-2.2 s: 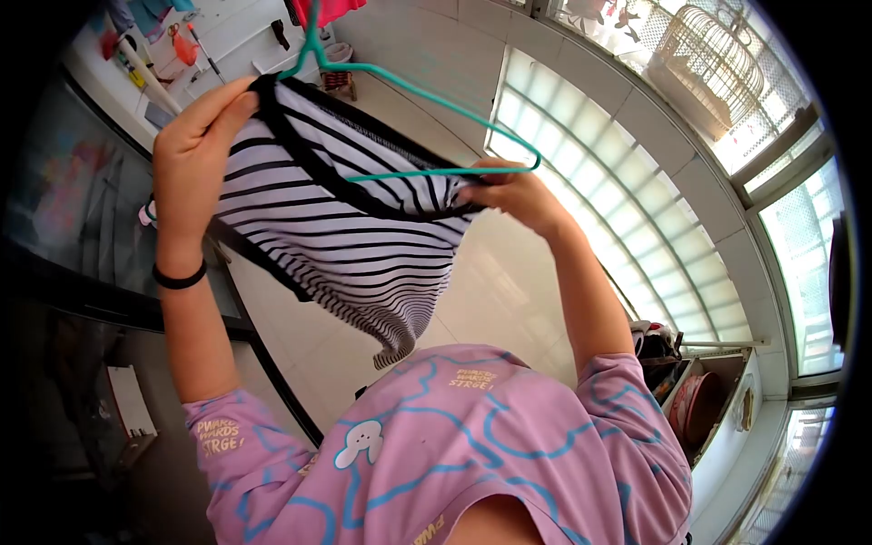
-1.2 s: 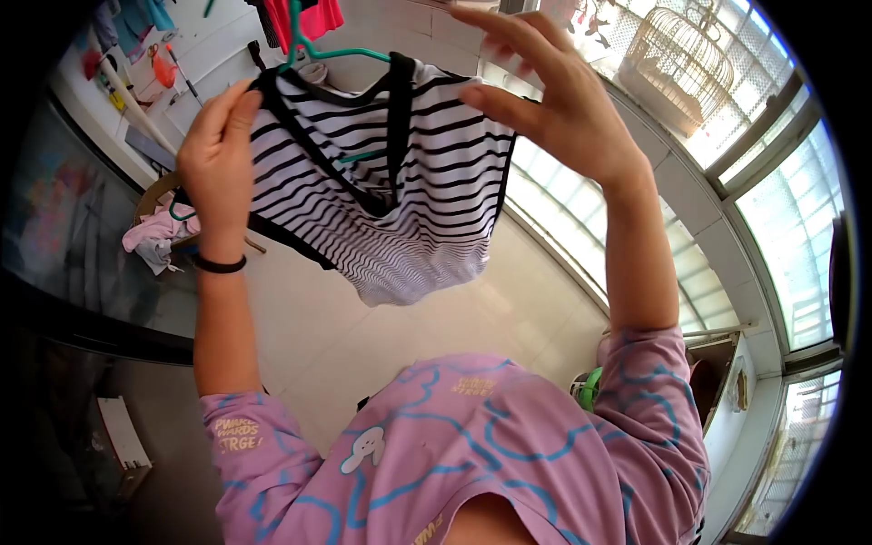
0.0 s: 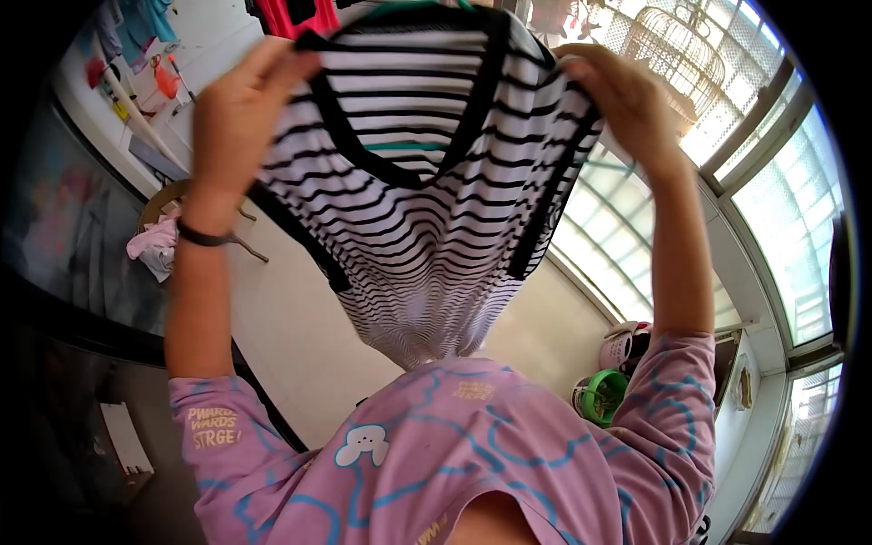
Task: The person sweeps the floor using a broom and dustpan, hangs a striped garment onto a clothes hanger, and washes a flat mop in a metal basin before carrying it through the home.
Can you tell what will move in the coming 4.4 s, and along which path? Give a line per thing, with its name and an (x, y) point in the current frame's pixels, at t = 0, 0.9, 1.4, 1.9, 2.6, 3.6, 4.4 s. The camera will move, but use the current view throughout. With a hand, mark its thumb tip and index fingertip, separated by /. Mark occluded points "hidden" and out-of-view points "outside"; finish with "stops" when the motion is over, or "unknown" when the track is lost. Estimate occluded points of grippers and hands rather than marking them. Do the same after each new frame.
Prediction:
black-and-white striped sleeveless garment: (422, 198) (469, 180) (579, 102) (630, 113) (612, 152) hidden hidden
green clothes hanger: (406, 14) outside hidden hidden hidden hidden hidden
left hand: (305, 60)/(301, 52) (329, 73)/(330, 61) (293, 266)/(299, 268) (318, 406)/(323, 411) (297, 362)/(300, 377) (243, 256)/(243, 261) (213, 130)/(214, 135)
right hand: (572, 69)/(562, 57) (633, 61)/(616, 29) unknown

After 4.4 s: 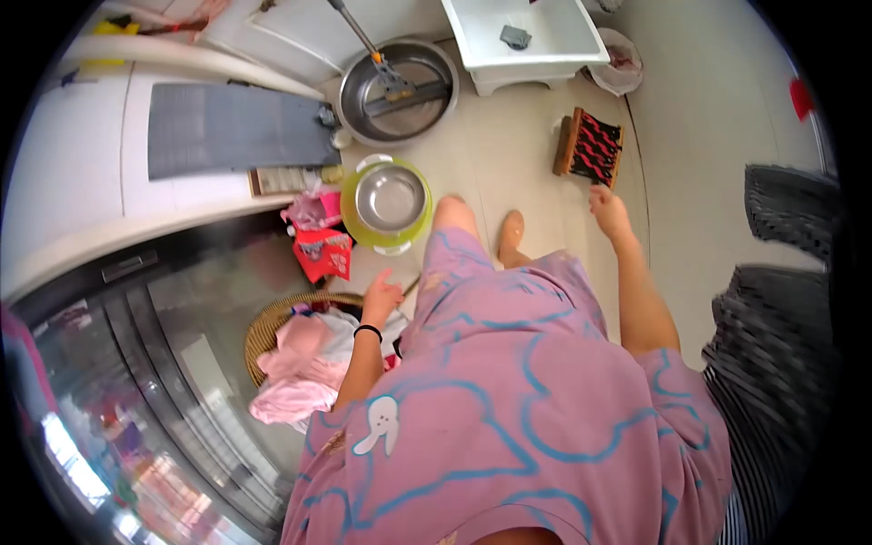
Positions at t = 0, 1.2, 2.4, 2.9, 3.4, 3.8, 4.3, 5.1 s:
flat mop with gray and orange handle: (371, 52) (309, 7) (481, 112) (500, 127) (508, 128) (492, 131) (487, 137) (479, 113)
left hand: (397, 281)/(399, 281) outside (348, 147)/(352, 147) (361, 58)/(371, 72) (350, 78)/(360, 78) (337, 58)/(351, 66) (366, 61)/(371, 68) (366, 83)/(370, 90)
right hand: (594, 196)/(592, 192) (543, 60)/(543, 58) (504, 94)/(503, 88) (505, 28)/(523, 50) (505, 36)/(512, 58) (487, 77)/(513, 85) (484, 67)/(491, 70) (507, 73)/(514, 80)

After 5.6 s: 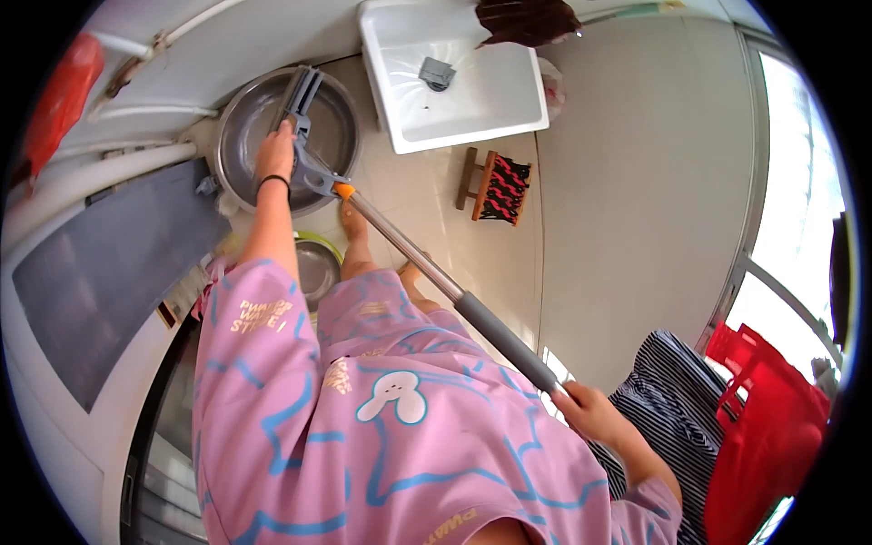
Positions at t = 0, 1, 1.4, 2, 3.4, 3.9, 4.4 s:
flat mop with gray and orange handle: (425, 266) (432, 353) (452, 366) (462, 354) (524, 429) (544, 479) (508, 492)
left hand: (286, 123)/(292, 137) (315, 260)/(364, 247) (364, 266)/(370, 283) (360, 243)/(387, 262) (484, 341)/(484, 347) (516, 416)/(518, 420) (484, 482)/(487, 484)
right hand: (556, 396)/(561, 404) (511, 434)/(520, 424) (509, 419)/(518, 418) (526, 428)/(518, 416) (531, 503)/(528, 504) (504, 522)/(500, 522) (377, 493)/(374, 490)

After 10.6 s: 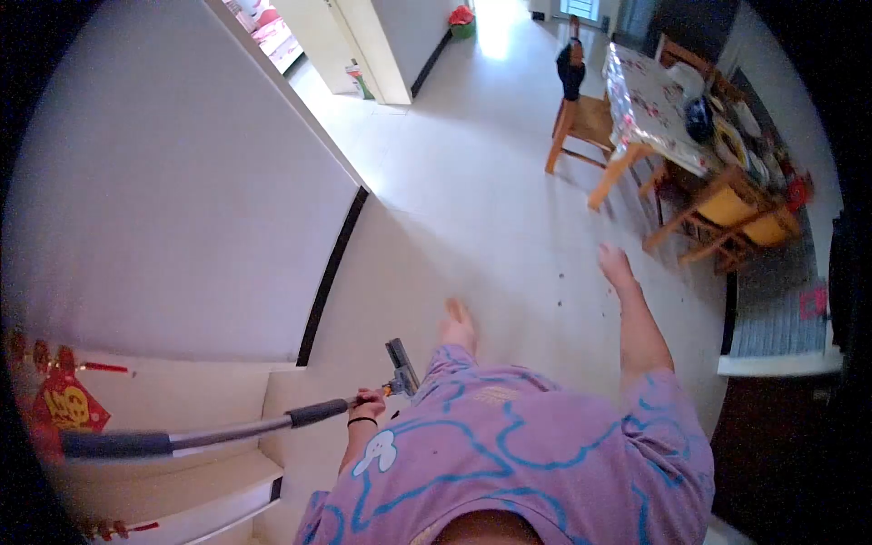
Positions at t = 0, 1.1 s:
flat mop with gray and orange handle: (279, 422) (299, 115)
left hand: (354, 392)/(354, 394) (348, 103)/(350, 104)
right hand: (598, 247)/(601, 242) (495, 48)/(499, 52)

